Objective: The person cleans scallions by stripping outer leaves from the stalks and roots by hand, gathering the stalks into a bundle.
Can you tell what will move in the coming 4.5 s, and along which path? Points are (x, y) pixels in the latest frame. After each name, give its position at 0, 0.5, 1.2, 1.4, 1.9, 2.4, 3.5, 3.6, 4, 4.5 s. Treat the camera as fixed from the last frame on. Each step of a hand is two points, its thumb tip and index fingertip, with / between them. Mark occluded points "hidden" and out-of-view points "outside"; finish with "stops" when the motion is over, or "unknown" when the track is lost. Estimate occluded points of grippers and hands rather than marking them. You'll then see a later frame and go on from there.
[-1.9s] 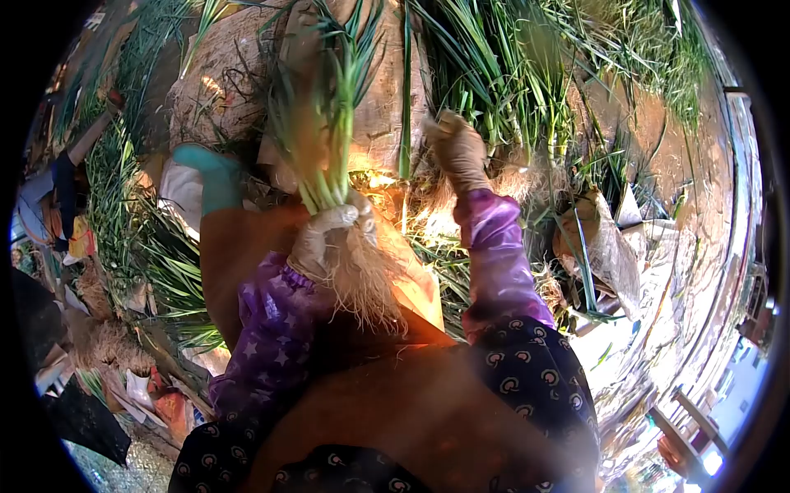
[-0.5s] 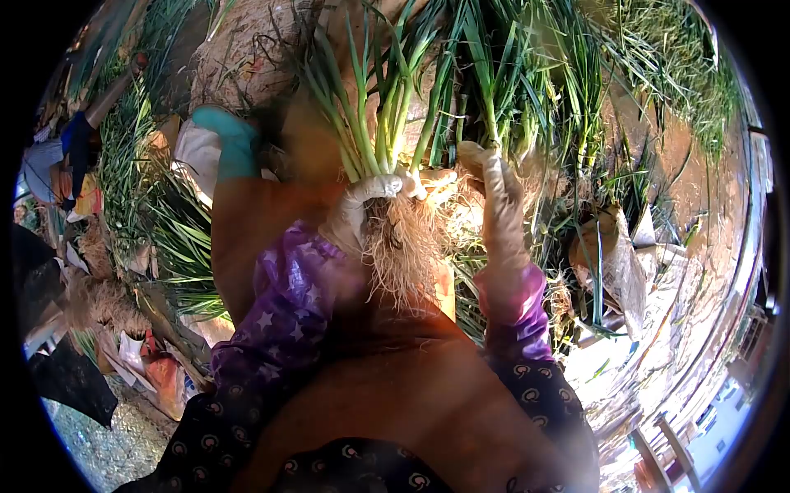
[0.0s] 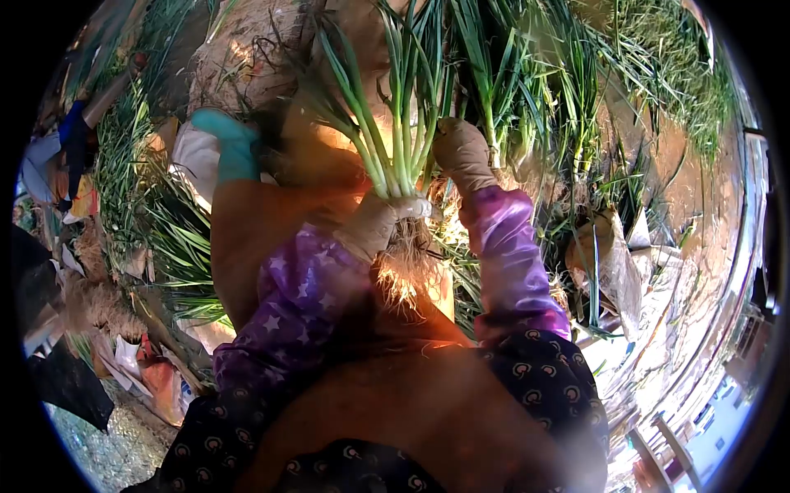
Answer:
bundle of scallions with roots: (395, 160) (377, 146) (399, 153) (397, 157) (384, 152) (386, 159) (380, 162) (382, 158) (385, 162) (385, 171)
single scallion: (490, 123) (490, 123) (495, 119) (441, 145) (421, 138) (437, 143) hidden hidden hidden hidden
single scallion: hidden hidden hidden hidden hidden hidden (474, 114) (474, 114) (465, 133) (453, 156)
left hand: (421, 209)/(430, 203) (388, 175)/(398, 172) (420, 186)/(436, 180) (412, 186)/(429, 185) (402, 182)/(416, 178) (394, 196)/(419, 191) (372, 217)/(398, 201) (379, 203)/(393, 190) (402, 193)/(412, 187) (407, 203)/(423, 191)
right hand: (438, 126)/(442, 130) (487, 283)/(479, 283) (494, 169)/(504, 177) (464, 196)/(453, 192) (515, 167)/(500, 166) (448, 128)/(434, 128) (420, 107)/(413, 99) (440, 135)/(451, 130) (457, 190)/(462, 181) (453, 170)/(444, 163)

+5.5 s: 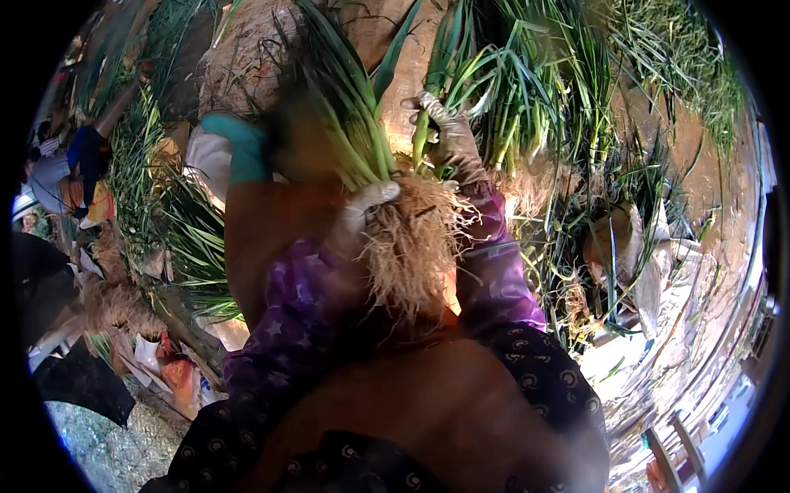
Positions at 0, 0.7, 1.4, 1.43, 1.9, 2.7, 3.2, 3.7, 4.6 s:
bundle of scallions with roots: (368, 160) (360, 155) (374, 162) (370, 160) (366, 149) (410, 191) (403, 157) (401, 167) (407, 178)
single scallion: (422, 129) (415, 131) (430, 128) (427, 126) (424, 127) (455, 176) hidden hidden hidden
single scallion: hidden hidden hidden hidden hidden hidden (511, 112) (449, 131) (459, 148)
left hand: (385, 187)/(404, 181) (392, 187)/(407, 178) (403, 191)/(421, 187) (400, 191)/(419, 186) (386, 172)/(404, 165) (425, 252)/(433, 243) (426, 184)/(438, 186) (425, 198)/(438, 195) (437, 223)/(450, 204)
right hand: (430, 102)/(421, 107) (513, 180)/(498, 182) (440, 115)/(435, 127) (435, 115)/(431, 128) (469, 135)/(460, 135) (448, 118)/(431, 110) (499, 127)/(505, 136) (451, 169)/(450, 164) (470, 111)/(461, 119)

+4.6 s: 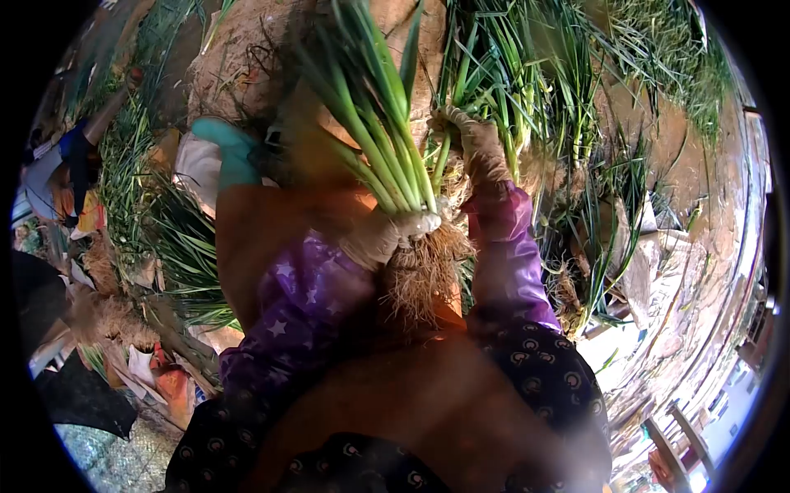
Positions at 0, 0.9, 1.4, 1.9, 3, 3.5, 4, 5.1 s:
bundle of scallions with roots: (397, 175) (381, 170) (372, 164) (351, 157) (352, 159) (368, 157) stops
single scallion: (446, 145) (458, 144) (446, 148) (421, 136) (426, 135) (457, 127) (450, 120) (452, 127)
left hand: (428, 217)/(439, 199) (412, 199)/(420, 190) (409, 188)/(422, 191) (415, 185)/(423, 184) (395, 177)/(407, 181) (389, 187)/(407, 186) (382, 194)/(394, 191) (386, 186)/(401, 190)
right hand: (455, 110)/(447, 119) (451, 180)/(443, 182) (510, 279)/(517, 270) (354, 261)/(350, 239) (531, 181)/(526, 144) (426, 202)/(419, 211) (436, 134)/(437, 131) (482, 226)/(479, 207)

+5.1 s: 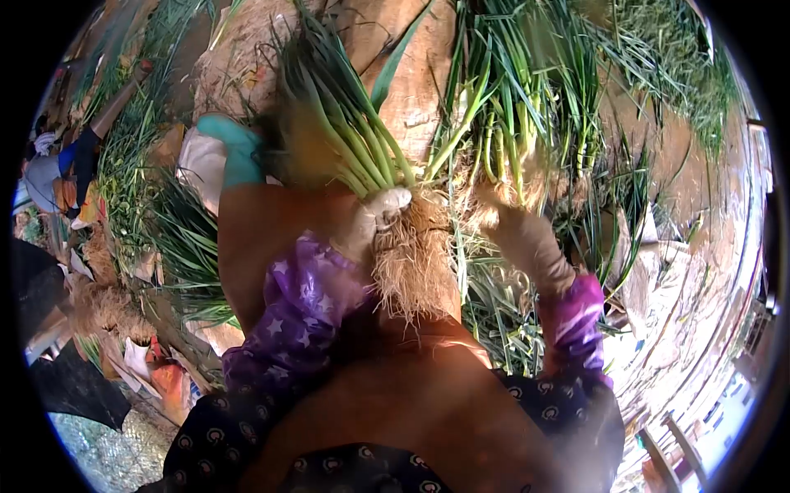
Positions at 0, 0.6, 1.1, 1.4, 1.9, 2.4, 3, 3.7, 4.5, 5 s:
bundle of scallions with roots: (373, 165) (387, 168) (387, 175) (388, 175) (383, 171) (376, 165) (343, 137) (373, 160) (377, 169) (358, 164)
single scallion: (459, 133) (476, 139) (480, 150) (469, 148) (459, 154) hidden hidden hidden hidden hidden
single scallion: hidden hidden hidden hidden hidden (506, 159) (506, 139) (433, 131) (437, 143) (425, 132)
left hand: (392, 189)/(407, 193) (415, 200)/(424, 199) (415, 215)/(427, 208) (418, 210)/(423, 204) (411, 201)/(420, 199) (375, 173)/(391, 172) (351, 163)/(366, 163) (386, 185)/(398, 183) (394, 200)/(411, 193) (359, 188)/(391, 180)
right hand: (485, 232)/(483, 213) (494, 180)/(478, 171) (461, 204)/(445, 201) (477, 196)/(471, 170) (468, 253)/(452, 233) (406, 151)/(429, 109) (494, 158)/(490, 161) (448, 159)/(442, 154) (436, 130)/(423, 125) (422, 246)/(427, 231)

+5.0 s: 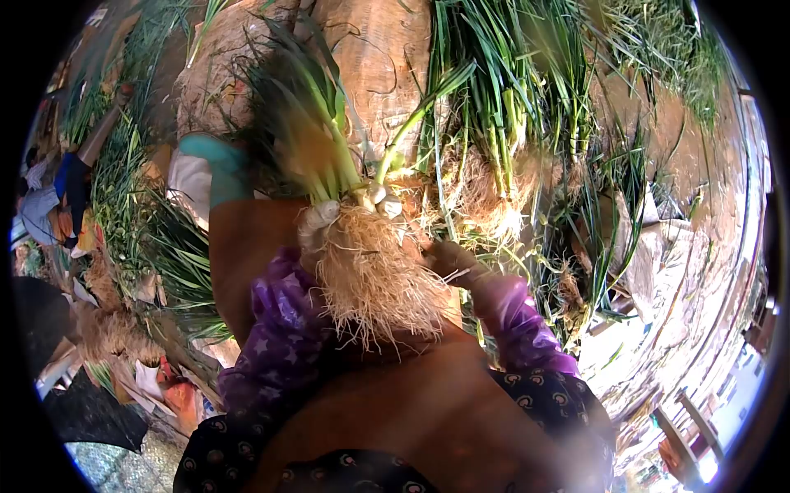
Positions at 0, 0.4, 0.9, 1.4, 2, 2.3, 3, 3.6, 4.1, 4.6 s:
bundle of scallions with roots: (333, 177) (350, 176) (341, 162) (312, 155) (306, 157) (340, 155) (369, 190) (362, 181) stops
single scallion: (400, 136) (408, 107) (405, 111) (359, 92) (352, 100) (402, 100) hidden hidden hidden hidden
single scallion: hidden hidden hidden hidden (539, 146) (571, 178) (429, 144) (418, 144) (421, 163) (414, 166)
left hand: (337, 203)/(369, 190) (366, 208)/(391, 205) (345, 189)/(364, 187) (298, 171)/(329, 154) (297, 174)/(325, 159) (343, 180)/(370, 168) (399, 221)/(409, 215) (377, 213)/(393, 203) (386, 182)/(399, 194) (386, 206)/(403, 206)
right hand: (412, 252)/(417, 235) (389, 144)/(388, 137) (471, 247)/(466, 231) (442, 189)/(439, 193) (525, 168)/(518, 171) (552, 215)/(544, 215) (431, 157)/(426, 156) (469, 247)/(479, 231) (421, 214)/(425, 209) (427, 254)/(422, 257)

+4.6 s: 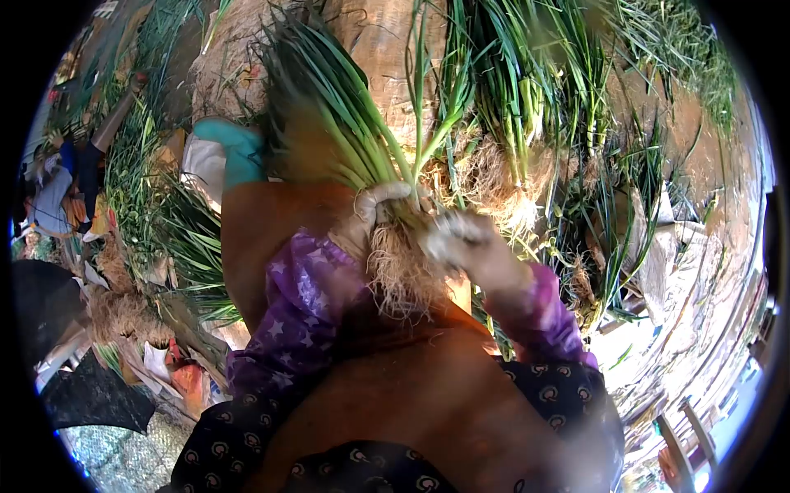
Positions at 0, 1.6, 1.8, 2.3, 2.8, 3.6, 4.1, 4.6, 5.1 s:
single scallion: (427, 148) (452, 125) (440, 118) (426, 124) (429, 120) (430, 125) (418, 125) (424, 124) (417, 122)
left hand: (398, 188)/(415, 189) (403, 193)/(422, 186) (381, 182)/(404, 175) (386, 191)/(406, 182) (379, 179)/(395, 174) (398, 190)/(417, 176) (391, 189)/(414, 183) (395, 184)/(418, 179) (399, 181)/(415, 176)
right hand: (437, 236)/(432, 239) (496, 160)/(484, 160) (481, 243)/(492, 227) (428, 134)/(428, 136) (491, 229)/(498, 207) (438, 146)/(429, 149) (443, 188)/(457, 201) (455, 201)/(441, 202) (528, 247)/(538, 238)

